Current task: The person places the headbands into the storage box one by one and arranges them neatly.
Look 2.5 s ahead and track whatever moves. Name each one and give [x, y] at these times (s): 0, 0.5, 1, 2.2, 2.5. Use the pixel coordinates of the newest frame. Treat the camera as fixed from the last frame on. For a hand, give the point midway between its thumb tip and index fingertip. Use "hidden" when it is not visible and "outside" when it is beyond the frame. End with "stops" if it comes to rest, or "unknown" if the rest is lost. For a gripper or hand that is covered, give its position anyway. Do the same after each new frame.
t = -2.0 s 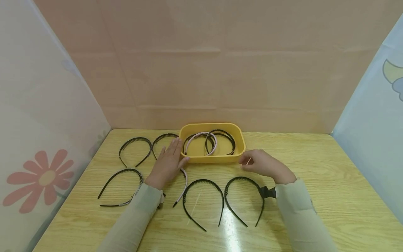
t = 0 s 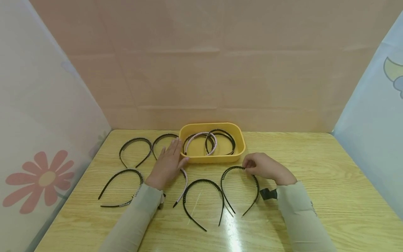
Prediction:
black toothed headband: [240, 188] [234, 180] [233, 179] [218, 144] [212, 138]
right hand: [248, 171] [246, 164] [244, 162] [237, 138] [233, 134]

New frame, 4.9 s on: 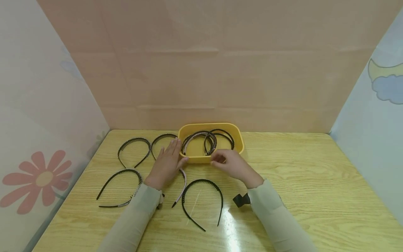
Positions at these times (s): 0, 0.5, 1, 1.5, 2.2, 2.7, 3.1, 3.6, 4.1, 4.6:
black toothed headband: [202, 202] [202, 202] [202, 202] [205, 200] [208, 193] [212, 184] [213, 170] [215, 152] [219, 140] [219, 134]

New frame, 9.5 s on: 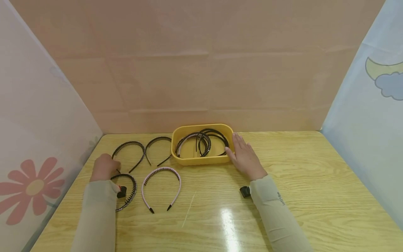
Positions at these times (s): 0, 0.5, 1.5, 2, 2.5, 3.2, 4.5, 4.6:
black toothed headband: [128, 156] [128, 156] [125, 145] [140, 138] [155, 135] [181, 133] [190, 140] hidden
left hand: [114, 169] [112, 172] [111, 154] [125, 146] [140, 141] [168, 137] [179, 142] unknown

